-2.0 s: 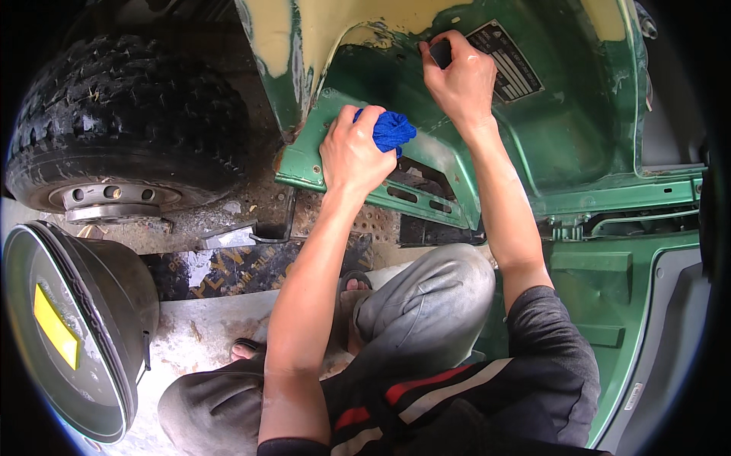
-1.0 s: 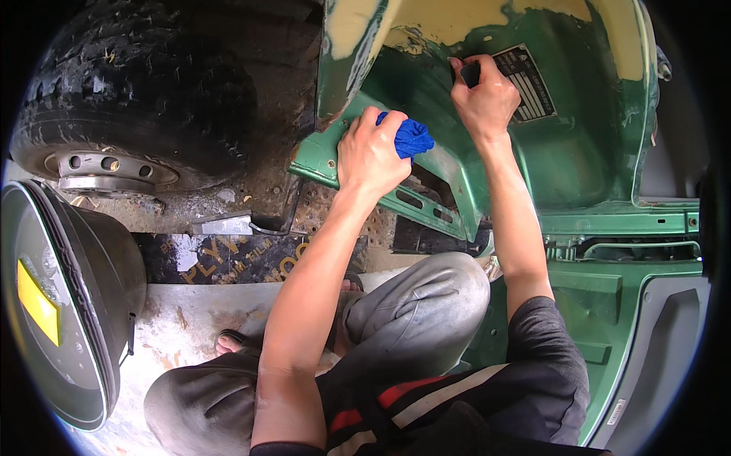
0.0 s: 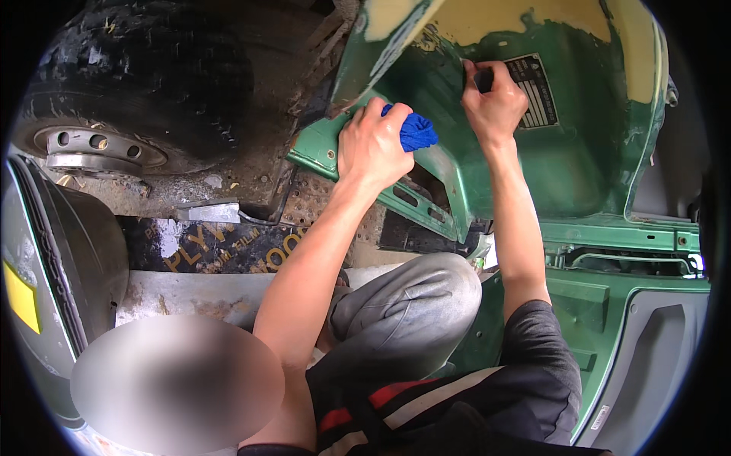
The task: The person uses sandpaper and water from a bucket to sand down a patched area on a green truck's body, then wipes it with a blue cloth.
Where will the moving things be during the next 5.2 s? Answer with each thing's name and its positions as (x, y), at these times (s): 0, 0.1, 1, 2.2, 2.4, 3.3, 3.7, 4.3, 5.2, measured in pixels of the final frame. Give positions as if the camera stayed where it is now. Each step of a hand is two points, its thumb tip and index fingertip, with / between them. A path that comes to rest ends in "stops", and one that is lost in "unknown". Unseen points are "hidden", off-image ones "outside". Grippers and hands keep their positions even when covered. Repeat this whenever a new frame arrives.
blue cloth: (416, 131) (420, 134) (413, 129) (415, 132) (415, 133) (413, 132) (414, 137) (430, 98) (397, 114)
dark gray sandpaper sheet: (483, 80) (487, 84) (471, 67) (524, 46) (497, 47) (467, 61) (461, 73) (483, 99) (495, 87)
left hand: (404, 139)/(407, 115) (405, 142)/(409, 117) (403, 141)/(406, 114) (404, 142)/(407, 116) (404, 144)/(407, 115) (401, 143)/(403, 114) (399, 144)/(412, 118) (408, 103)/(417, 86) (362, 119)/(373, 89)
right hand: (462, 58)/(474, 65) (464, 62)/(476, 68) (457, 55)/(470, 62) (490, 31)/(509, 39) (471, 38)/(492, 41) (450, 49)/(463, 51) (447, 59)/(466, 65) (489, 93)/(500, 90) (519, 88)/(528, 71)

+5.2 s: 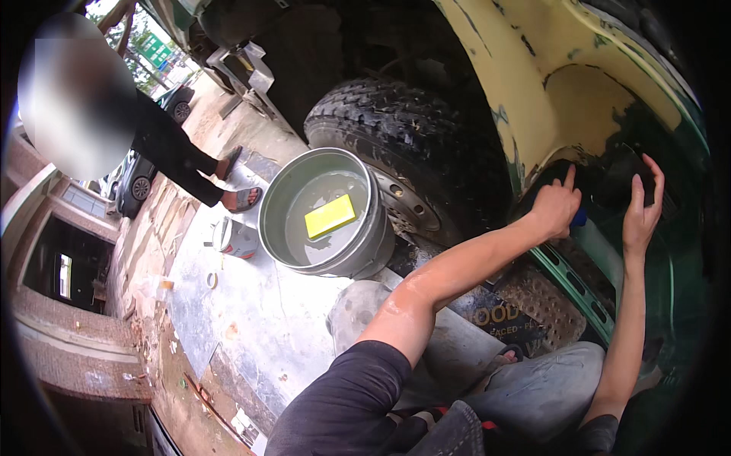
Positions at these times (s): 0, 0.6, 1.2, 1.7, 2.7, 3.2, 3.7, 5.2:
blue cloth: (578, 218) (535, 223) stops
dark gray sandpaper sheet: (620, 179) (599, 162) (569, 117) (572, 136) (598, 171) (589, 169) (597, 177) (596, 198)
left hand: (556, 222)/(563, 199) (561, 229)/(555, 168) (556, 118)/(548, 123) (568, 128)/(570, 115) (564, 126)/(581, 124) (585, 151)/(582, 125) (587, 153)/(581, 145) (598, 160)/(589, 172)
right hand: (635, 173)/(641, 154) (617, 135)/(619, 124) (569, 184)/(586, 134) (582, 196)/(623, 133) (644, 175)/(623, 159) (608, 175)/(608, 151) (616, 166)/(606, 166) (621, 174)/(593, 187)

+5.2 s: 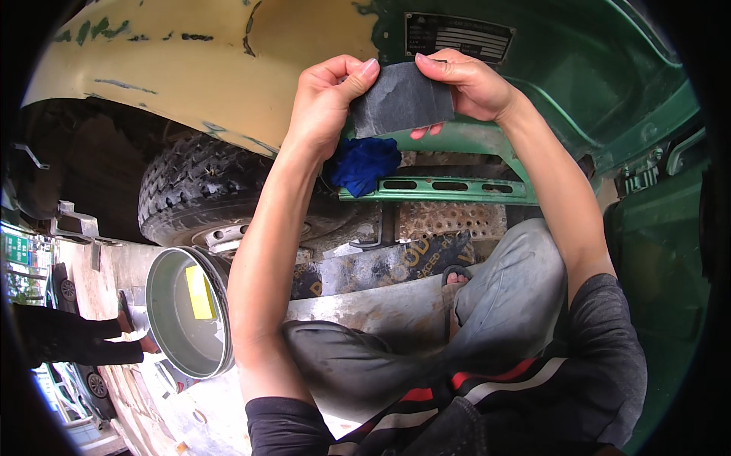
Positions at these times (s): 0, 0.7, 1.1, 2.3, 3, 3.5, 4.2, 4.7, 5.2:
dark gray sandpaper sheet: (402, 99) (424, 105) (407, 101) (362, 176) (211, 191) (222, 223) (208, 242) (189, 264) (176, 283)
left hand: (376, 61)/(376, 80) (393, 92)/(388, 105) (375, 90)/(359, 90) (348, 188)/(340, 172) (209, 220)/(211, 190) (205, 236)/(213, 221) (173, 284)/(155, 273) (214, 306)/(196, 290) (215, 296)/(184, 269)
right hand: (415, 54)/(392, 91) (421, 73)/(402, 93) (420, 57)/(384, 67) (366, 152)/(365, 156) (193, 165)/(216, 151) (210, 192)/(231, 206) (189, 211)/(189, 226) (230, 300)/(228, 294) (176, 287)/(172, 285)

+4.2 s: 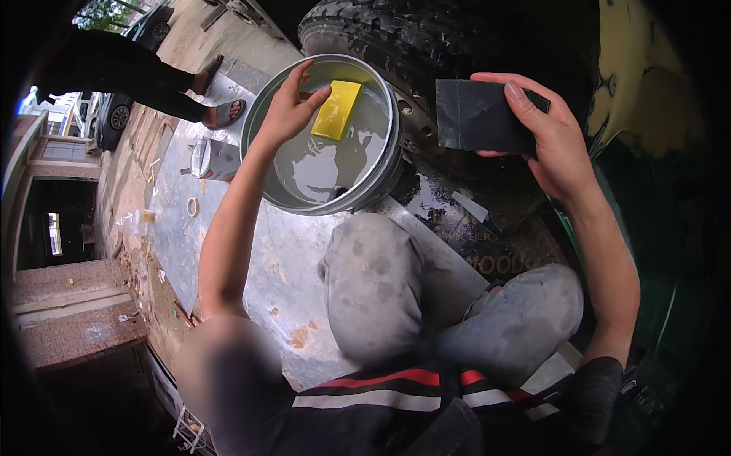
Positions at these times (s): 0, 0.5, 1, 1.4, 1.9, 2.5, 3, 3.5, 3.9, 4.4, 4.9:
dark gray sandpaper sheet: (484, 115) (428, 104) (376, 97) (677, 227) (660, 122) (657, 106) (654, 104) (648, 100) (644, 121) (645, 106) (655, 99)
left hand: (329, 88)/(312, 62) (328, 139)/(321, 109) (341, 132)/(333, 84) (337, 127)/(331, 82) (366, 77)/(356, 57) (363, 79)/(353, 65) (361, 75)/(355, 68) (357, 75)/(353, 70) (366, 74)/(366, 71) (359, 75)/(363, 73) (358, 72)/(360, 69)
right hand: (508, 78)/(474, 79) (355, 150)/(355, 142) (377, 103)/(363, 94) (672, 228)/(687, 216) (632, 132)/(654, 112) (625, 110)/(653, 87) (617, 104)/(648, 83) (612, 102)/(644, 82) (616, 129)/(643, 109) (614, 111)/(642, 92) (627, 98)/(653, 82)

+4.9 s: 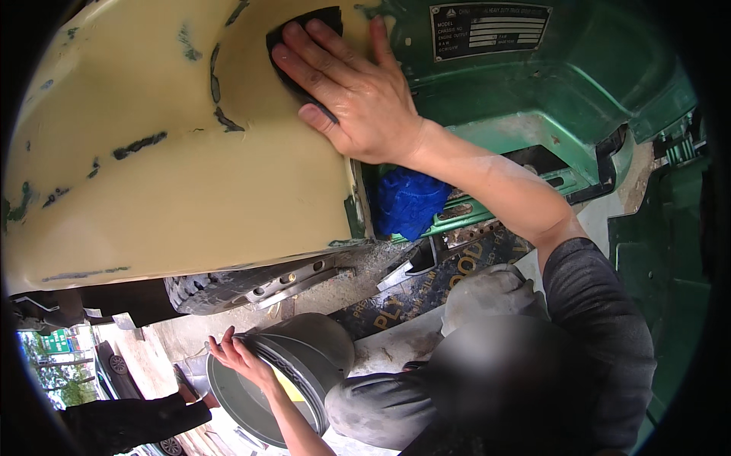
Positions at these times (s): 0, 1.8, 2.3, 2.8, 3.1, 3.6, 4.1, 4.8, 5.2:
dark gray sandpaper sheet: (306, 55) (292, 124) (289, 146) (295, 152) (277, 108) (285, 142) (277, 144) (282, 143) (293, 88)
right hand: (301, 110)/(279, 55) (310, 184)/(281, 114) (305, 205)/(286, 129) (307, 206)/(287, 133) (279, 174)/(267, 96) (289, 202)/(271, 133) (283, 199)/(263, 133) (282, 214)/(263, 130) (292, 145)/(273, 91)

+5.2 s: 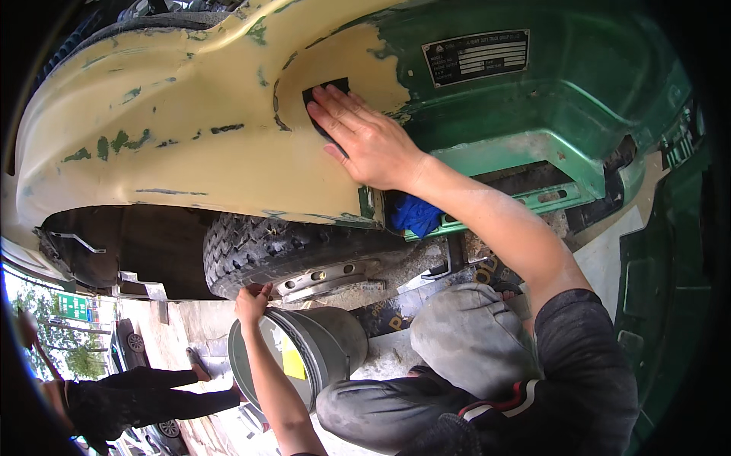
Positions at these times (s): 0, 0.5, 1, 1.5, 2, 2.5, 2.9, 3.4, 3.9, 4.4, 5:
dark gray sandpaper sheet: (328, 106) (336, 93) (309, 89) (306, 131) (386, 92) (360, 93) (372, 94) (389, 97) (397, 99) (374, 99) (391, 87)
right hand: (325, 148)/(313, 108) (336, 139)/(321, 96) (281, 101)/(306, 65) (287, 178)/(278, 130) (387, 135)/(369, 100) (359, 150)/(342, 102) (365, 140)/(348, 95) (383, 146)/(367, 101) (397, 145)/(372, 108) (385, 157)/(357, 112) (387, 131)/(364, 89)

